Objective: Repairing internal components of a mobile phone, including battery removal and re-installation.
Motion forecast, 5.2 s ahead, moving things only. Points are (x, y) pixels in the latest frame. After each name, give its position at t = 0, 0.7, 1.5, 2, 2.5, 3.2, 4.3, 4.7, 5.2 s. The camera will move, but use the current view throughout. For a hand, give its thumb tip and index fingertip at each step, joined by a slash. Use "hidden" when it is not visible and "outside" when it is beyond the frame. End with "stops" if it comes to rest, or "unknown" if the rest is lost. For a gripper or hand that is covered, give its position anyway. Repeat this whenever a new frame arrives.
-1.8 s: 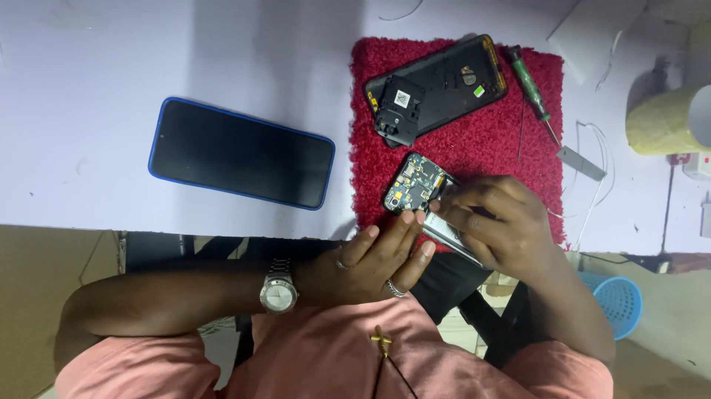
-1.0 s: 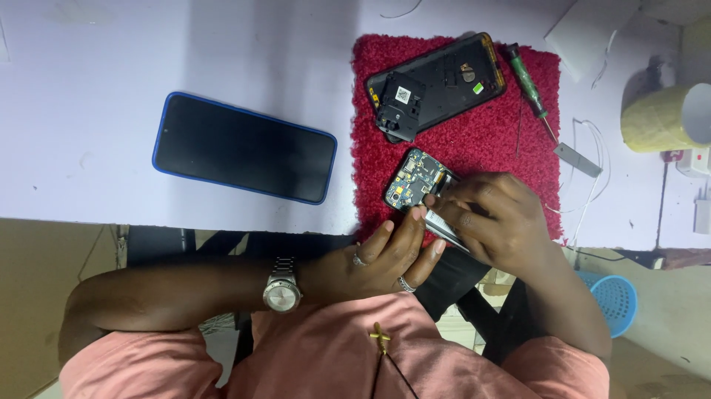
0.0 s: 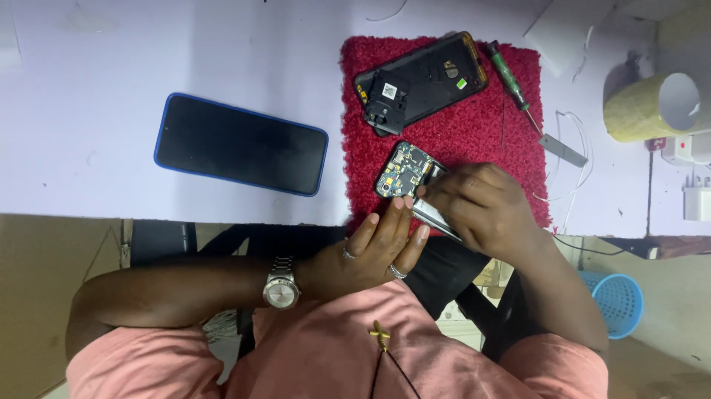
opened phone with exposed battery and circuit board: (434, 198) (441, 201) (442, 201) (428, 224) (429, 222) (422, 223) (424, 223) (428, 222) (429, 222)
left hand: (409, 240)/(429, 229) (411, 237)/(433, 221) (435, 241)/(455, 234) (426, 244)/(434, 244) (422, 241)/(429, 243) stops
right hand: (445, 215)/(421, 199) (464, 213)/(437, 198) (470, 275)/(503, 181) (486, 296)/(481, 233) (484, 280)/(475, 241) (451, 251)/(450, 244) (453, 250)/(450, 246) (476, 220)/(474, 213) (467, 214)/(463, 208)

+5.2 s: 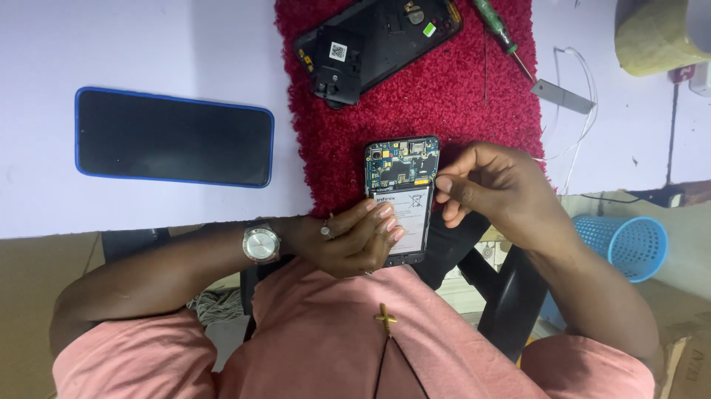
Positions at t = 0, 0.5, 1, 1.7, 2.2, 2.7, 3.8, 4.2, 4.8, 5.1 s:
opened phone with exposed battery and circuit board: (400, 202) (399, 201) (399, 202) (402, 201) (403, 205) (409, 202) (403, 174) stops
small black motherboard cover with QR sticker: (337, 64) (337, 64) (337, 64) (337, 64) (337, 64) (337, 64) (337, 63) (349, 35) (397, 46) (481, 95)
left hand: (389, 225)/(393, 229) (393, 227)/(395, 228) (392, 222)/(397, 230) (392, 215)/(400, 227) (398, 224)/(402, 225) (427, 235)/(442, 217) (401, 239)/(423, 227) (393, 265)/(424, 259) (392, 289)/(415, 288) (379, 204)/(389, 236)
right hand: (442, 188)/(439, 182) (440, 187)/(435, 181) (438, 191)/(435, 184) (447, 223)/(445, 220) (445, 211)/(446, 211) (454, 228)/(459, 154) (336, 121)/(324, 1) (343, 41)/(349, 30) (430, 40)/(417, 42) (504, 100)/(512, 92)

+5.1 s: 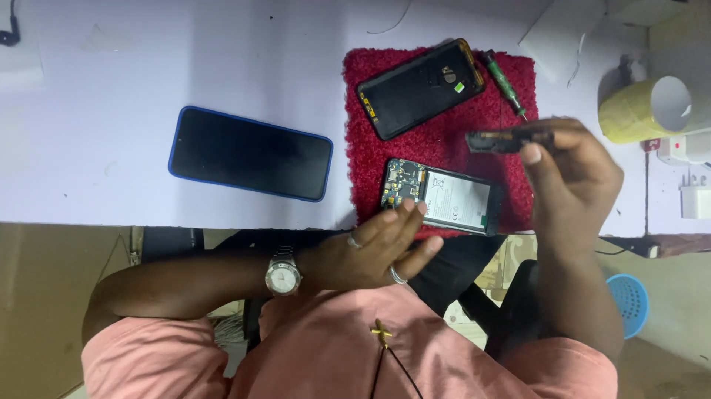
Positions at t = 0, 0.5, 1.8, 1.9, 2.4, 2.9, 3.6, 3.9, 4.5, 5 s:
small black motherboard cover with QR sticker: (508, 141) (494, 172) (402, 186) (402, 186) (403, 190) (403, 188) (407, 181) (409, 186) (410, 200) (410, 195)
left hand: (416, 223)/(435, 243) (431, 250)/(442, 231) (359, 188)/(367, 154) (360, 188)/(368, 154) (375, 197)/(391, 166) (379, 200)/(397, 169) (407, 222)/(419, 191) (412, 268)/(423, 195) (422, 238)/(441, 221) (422, 221)/(436, 220)
right hand: (527, 145)/(531, 141) (514, 176)/(508, 172) (413, 211)/(406, 192) (405, 216)/(404, 193) (385, 222)/(399, 197) (389, 225)/(410, 187) (428, 229)/(419, 222) (435, 233)/(417, 220) (417, 252)/(440, 153) (504, 81)/(503, 45)

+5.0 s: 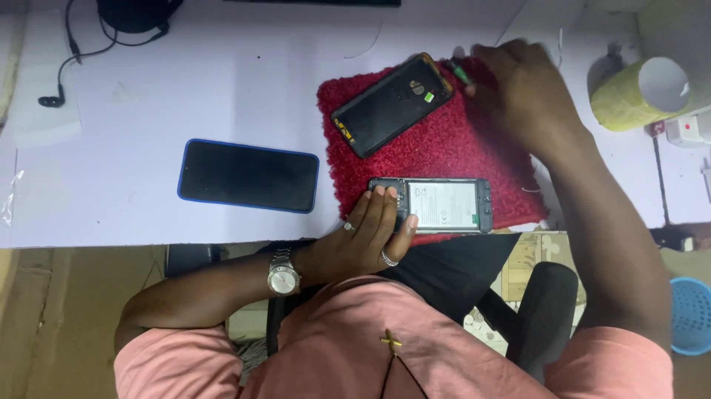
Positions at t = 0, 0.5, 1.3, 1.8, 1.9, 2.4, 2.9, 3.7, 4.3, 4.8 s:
green-handled screwdriver: (472, 89) (481, 39) (441, 55) (440, 57) (441, 56) (415, 123) (406, 131) (400, 152) (398, 159) (403, 155)
left hand: (407, 224)/(414, 221) (405, 228)/(410, 223) (405, 232)/(408, 223) (406, 232)/(407, 224) stops
right hand: (473, 87)/(469, 54) (505, 31)/outside (430, 57)/(479, 11) (430, 60)/(478, 11) (430, 60)/(478, 11) (401, 136)/(451, 77) (398, 144)/(436, 87) (401, 167)/(421, 117) (384, 177)/(383, 131) (390, 174)/(403, 127)

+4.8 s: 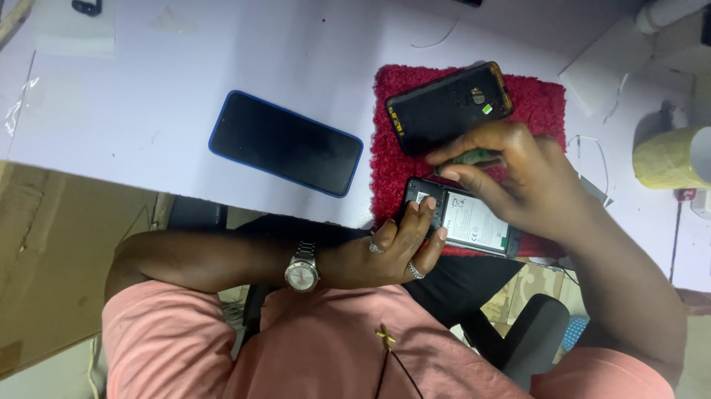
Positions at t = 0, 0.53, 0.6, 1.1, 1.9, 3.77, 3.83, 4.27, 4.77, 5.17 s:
green-handled screwdriver: (461, 162) (458, 163) (460, 166) (450, 150) (517, 80) (453, 199) (454, 198) (439, 228) (424, 233) (415, 236)
left hand: (436, 241)/(439, 232) (435, 241)/(438, 231) (435, 242)/(439, 232) (438, 239)/(455, 230) (431, 247)/(432, 251) (427, 252)/(426, 262) (426, 253)/(425, 263) (432, 251)/(430, 260) (434, 247)/(429, 259) (448, 255)/(443, 260)
right hand: (444, 178)/(472, 134) (438, 179)/(434, 161) (433, 185)/(445, 158) (427, 174)/(449, 109) (504, 71)/(577, 50) (457, 204)/(462, 192) (480, 200)/(451, 201) (436, 252)/(434, 231) (423, 264)/(440, 242) (425, 249)/(414, 227)

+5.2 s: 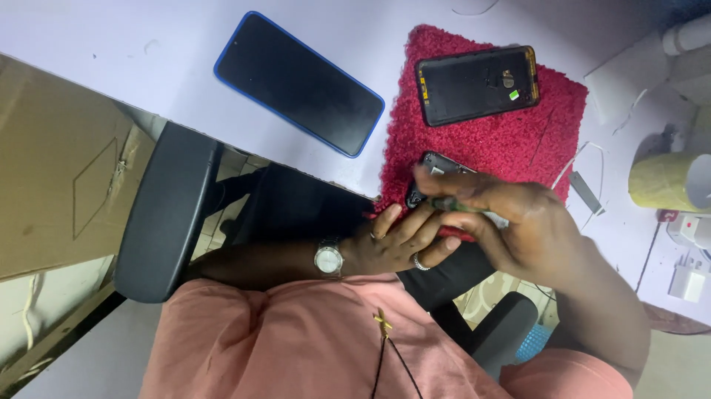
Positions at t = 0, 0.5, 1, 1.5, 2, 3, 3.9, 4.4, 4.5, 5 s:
green-handled screwdriver: (444, 204) (444, 211) (456, 210) (459, 215) (511, 159) (610, 51) (594, 51) (602, 55) (600, 59) (595, 75)
left hand: (452, 237)/(453, 238) (449, 237)/(453, 235) (447, 236)/(449, 231) (439, 240)/(445, 233) (436, 239)/(445, 235) (443, 226)/(455, 235) stops
right hand: (450, 221)/(450, 192) (451, 226)/(453, 203) (453, 232)/(468, 213) (435, 233)/(482, 221) (464, 237)/(460, 210) (594, 38)/(680, 41) (580, 40)/(668, 36) (590, 44)/(682, 37) (586, 49)/(680, 41) (573, 68)/(672, 53)

